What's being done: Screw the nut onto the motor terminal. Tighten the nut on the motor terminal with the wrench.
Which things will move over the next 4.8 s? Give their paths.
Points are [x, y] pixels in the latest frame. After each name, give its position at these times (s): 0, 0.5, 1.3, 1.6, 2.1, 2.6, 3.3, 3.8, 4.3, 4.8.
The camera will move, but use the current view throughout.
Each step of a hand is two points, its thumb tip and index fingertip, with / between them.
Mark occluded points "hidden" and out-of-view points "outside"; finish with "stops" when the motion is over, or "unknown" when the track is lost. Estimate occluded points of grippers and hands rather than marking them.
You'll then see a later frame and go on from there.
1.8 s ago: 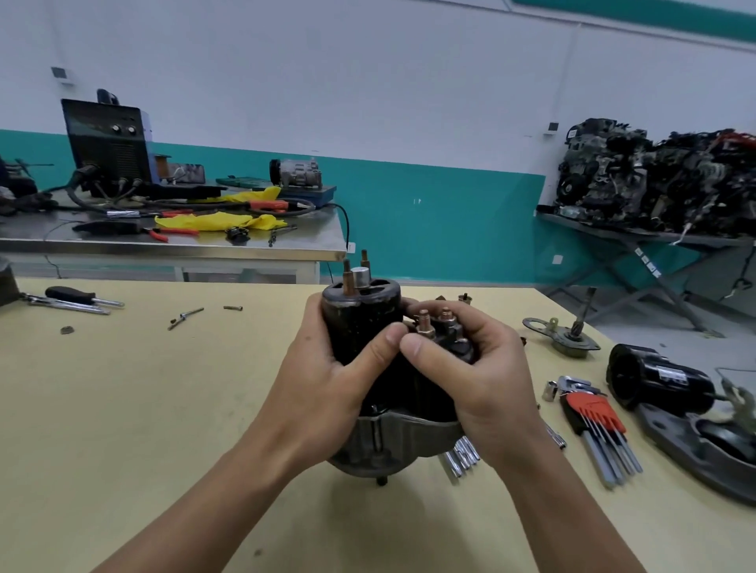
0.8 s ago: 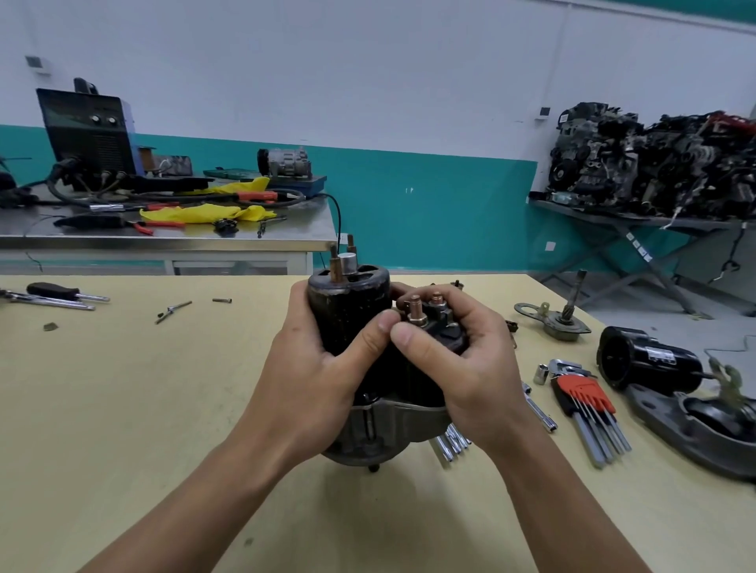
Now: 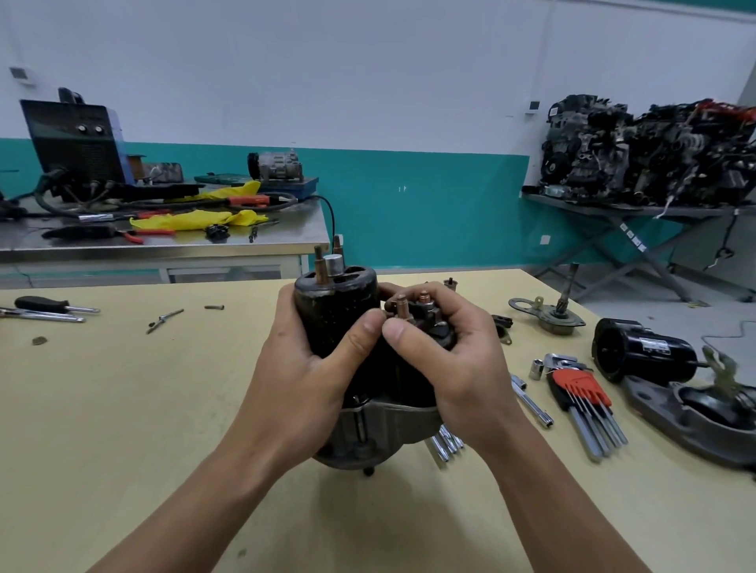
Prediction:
black and gray starter motor: [366, 376] [368, 389] [356, 391] [239, 377] [127, 400] [165, 395] [175, 438] [166, 437] [180, 407] [180, 407]
red-handled ratchet wrench: hidden hidden hidden [420, 359] [420, 359] [426, 359] [446, 318] [389, 295] [387, 284] [393, 313]
small bit socket: hidden hidden hidden hidden hidden hidden [456, 368] [364, 363] [364, 358] [340, 327]
left hand: [374, 317]/[353, 280] [379, 317]/[355, 284] [378, 326]/[352, 284] [295, 314]/[264, 282] [204, 335]/[160, 303] [236, 358]/[221, 314] [247, 406]/[241, 390] [285, 360]/[270, 355] [363, 338]/[353, 364] [335, 327]/[335, 346]
right hand: [391, 320]/[383, 309] [416, 309]/[389, 308] [382, 325]/[373, 313] [459, 263]/[410, 280] [428, 309]/[416, 319] [457, 348]/[446, 343] [449, 327]/[452, 338] [379, 307]/[377, 317] [373, 301]/[371, 303] [366, 326]/[362, 311]

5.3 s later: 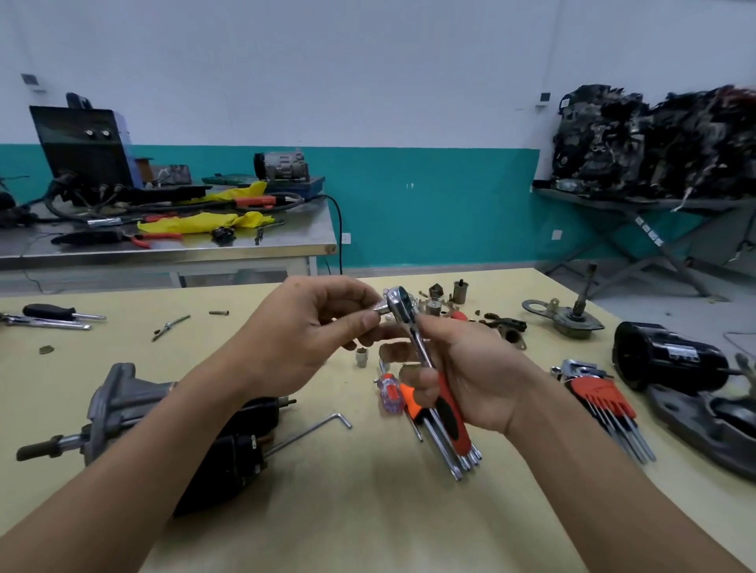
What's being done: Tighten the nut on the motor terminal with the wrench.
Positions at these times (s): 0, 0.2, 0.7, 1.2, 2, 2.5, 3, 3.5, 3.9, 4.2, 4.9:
black and gray starter motor: [189, 443] [189, 443] [189, 443] [189, 443] [189, 443] [189, 443] [189, 443] [189, 443] [189, 443] [189, 443] [121, 473]
red-handled ratchet wrench: [430, 370] [424, 371] [459, 360] [448, 379] [434, 381] [418, 389] [409, 402] [348, 468] [325, 416] [341, 393] [356, 389]
long chrome socket: [319, 349] [319, 349] [319, 349] [319, 349] [355, 318] [354, 342] [349, 347] [316, 374] [294, 339] [291, 358] [291, 425]
small bit socket: [379, 307] [374, 314] [310, 340] hidden hidden hidden hidden hidden hidden hidden hidden
left hand: [373, 318]/[385, 313] [371, 324]/[379, 316] [313, 347]/[319, 346] [289, 371]/[283, 351] [341, 295]/[358, 319] [350, 298]/[376, 317] [363, 321]/[354, 347] [315, 339]/[335, 361] [280, 309]/[296, 332] [277, 322]/[297, 359] [268, 496]/[261, 433]
right hand: [404, 304]/[368, 326] [401, 299]/[385, 344] [421, 300]/[421, 333] [399, 323]/[409, 366] [402, 311]/[400, 359] [391, 320]/[387, 364] [380, 330]/[369, 379] [327, 365]/[319, 374] [337, 368]/[313, 321] [306, 376]/[304, 347] [319, 414]/[318, 416]

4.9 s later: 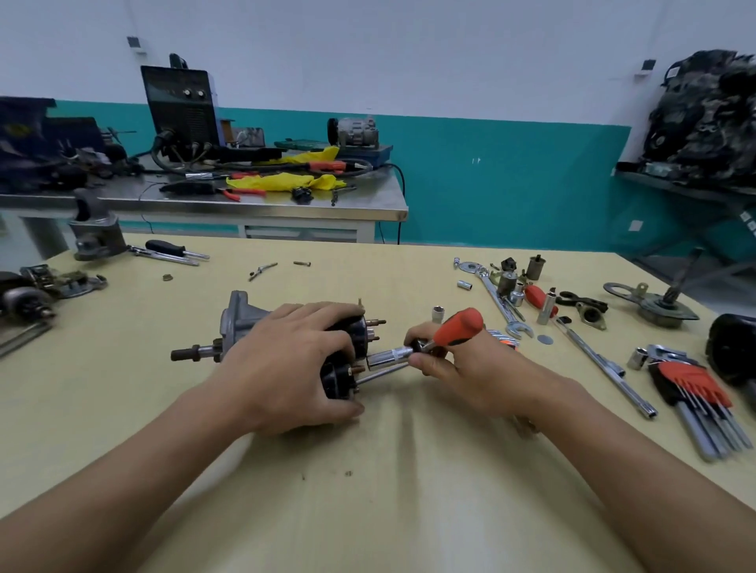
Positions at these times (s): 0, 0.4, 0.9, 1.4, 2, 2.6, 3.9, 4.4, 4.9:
black and gray starter motor: [289, 354] [279, 354] [280, 355] [278, 352] [272, 352] [269, 354] [275, 352] [279, 355] [295, 360]
red-handled ratchet wrench: [444, 336] [426, 347] [394, 313] [404, 315] [419, 435] [422, 426] [437, 389] [481, 335] [467, 348]
long chrome socket: [385, 358] [363, 375] [364, 375] [364, 377] [354, 379] [352, 380] [361, 370] [401, 322] [391, 368]
left hand: [368, 411]/[357, 362] [358, 414]/[352, 362] [358, 412]/[348, 378] [361, 379]/[347, 378] [350, 398]/[343, 382] [346, 397]/[336, 387] [355, 383]/[347, 382] [402, 325]/[396, 319] [328, 430]/[363, 303]
right hand: [408, 353]/[406, 356] [385, 374]/[390, 382] [383, 342]/[409, 378] [381, 359]/[391, 380] [376, 402]/[370, 361] [376, 404]/[370, 362] [373, 370]/[364, 332] [417, 306]/[428, 297] [410, 337]/[409, 351]

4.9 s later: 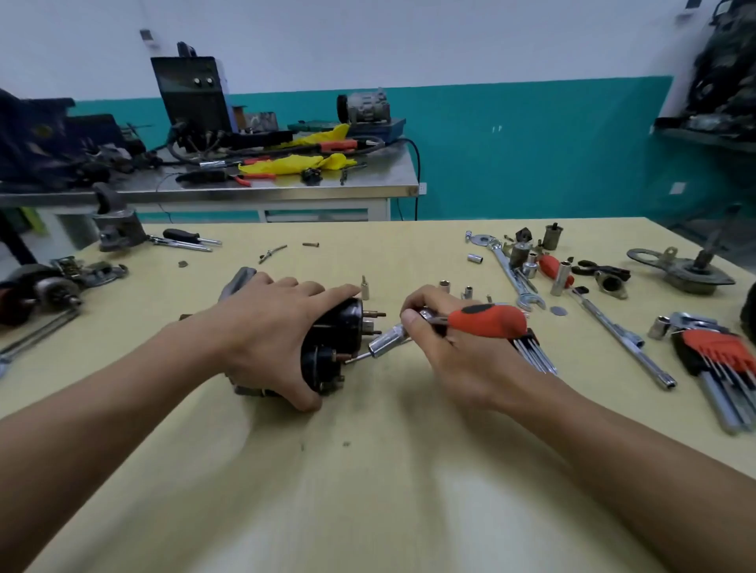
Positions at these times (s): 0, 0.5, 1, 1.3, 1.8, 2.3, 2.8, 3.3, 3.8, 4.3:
black and gray starter motor: [289, 337] [288, 315] [291, 298] [289, 311] [283, 334] [283, 343] [292, 350] stops
red-handled ratchet wrench: [463, 320] [434, 376] [434, 335] [455, 333] [451, 358] [444, 380] [488, 320] [552, 270] [579, 258] [579, 269]
long chrome socket: [386, 343] [370, 342] [365, 317] [373, 309] [366, 313] [362, 317] [387, 299] [452, 232] [485, 231] [384, 262]
left hand: [325, 403]/[360, 279] [330, 348]/[347, 297] [329, 308]/[343, 301] [330, 314]/[340, 317] [329, 323]/[326, 341] [336, 312]/[362, 297] [399, 302]/[387, 293] [470, 229]/[446, 231] [495, 228]/[479, 241] [398, 265]/[389, 251]
right hand: [404, 312]/[404, 325] [383, 323]/[401, 331] [383, 297]/[392, 317] [390, 293]/[395, 310] [385, 296]/[385, 311] [379, 302]/[378, 313] [411, 270]/[406, 302] [484, 210]/[479, 240] [521, 202]/[526, 247] [527, 208]/[535, 252]

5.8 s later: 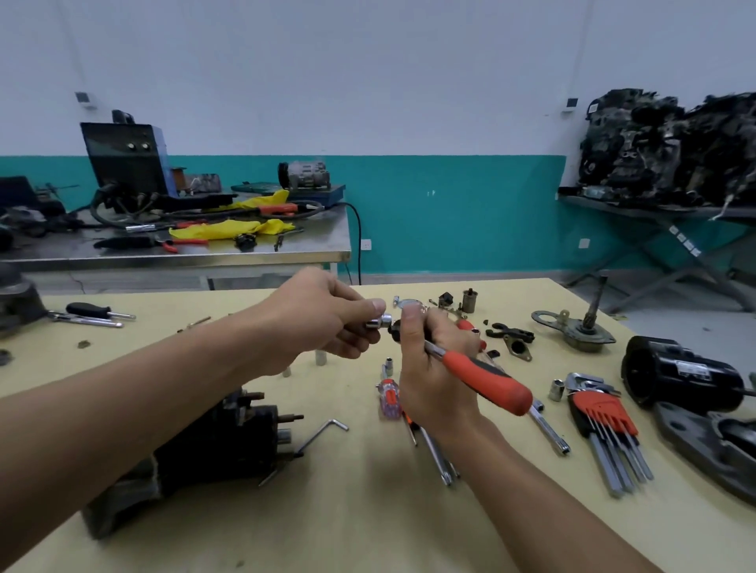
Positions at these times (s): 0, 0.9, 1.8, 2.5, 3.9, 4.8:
black and gray starter motor: [195, 455] [195, 455] [174, 460] [166, 456] [175, 459] [188, 451]
red-handled ratchet wrench: [457, 364] [428, 405] [318, 474] [293, 332] [366, 381] [316, 412]
short chrome socket: [377, 321] [353, 329] [250, 412] [252, 412] [295, 414] [261, 480]
left hand: [386, 305]/[382, 329] [361, 315]/[376, 330] [245, 450]/[243, 374] [252, 424]/[217, 395] [248, 462]/[225, 437] [272, 525]/[244, 475]
right hand: [409, 303]/[409, 347] [378, 310]/[383, 339] [267, 417]/[267, 392] [259, 334]/[270, 390] [309, 354]/[316, 403] [261, 407]/[300, 461]

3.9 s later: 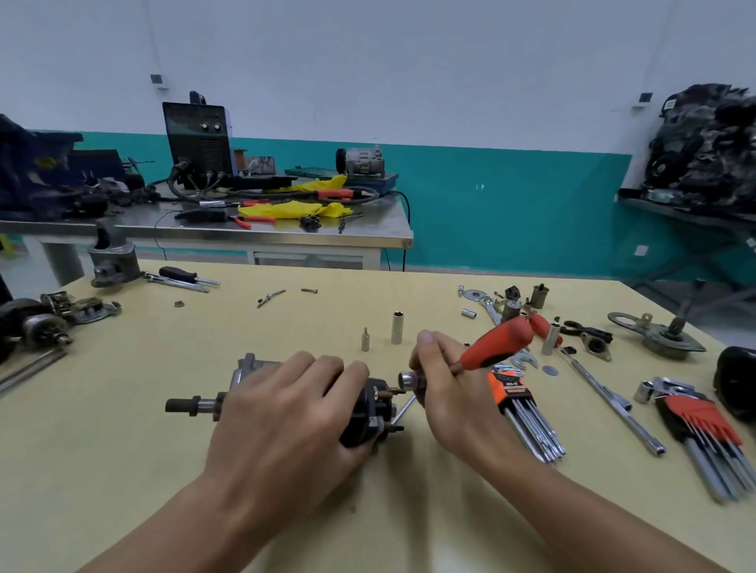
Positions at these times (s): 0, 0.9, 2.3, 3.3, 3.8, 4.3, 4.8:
black and gray starter motor: [301, 408] [304, 403] [300, 404] [301, 402] [301, 399] [313, 393] [320, 386]
red-handled ratchet wrench: [472, 358] [425, 382] [382, 368] [383, 372] [453, 340] [436, 336] [426, 352]
short chrome socket: [408, 380] [381, 435] [372, 438] [370, 438] [416, 396] [424, 396] [408, 387]
left hand: [366, 419]/[346, 394] [383, 478]/[352, 432] [376, 447]/[360, 428] [368, 444]/[347, 438] [370, 437]/[357, 435] [373, 425]/[360, 433] [391, 421]/[382, 415]
right hand: [419, 327]/[419, 374] [380, 370]/[404, 425] [377, 403]/[408, 444] [372, 394]/[397, 439] [421, 372]/[441, 406] [431, 357]/[450, 391] [437, 377]/[436, 368]

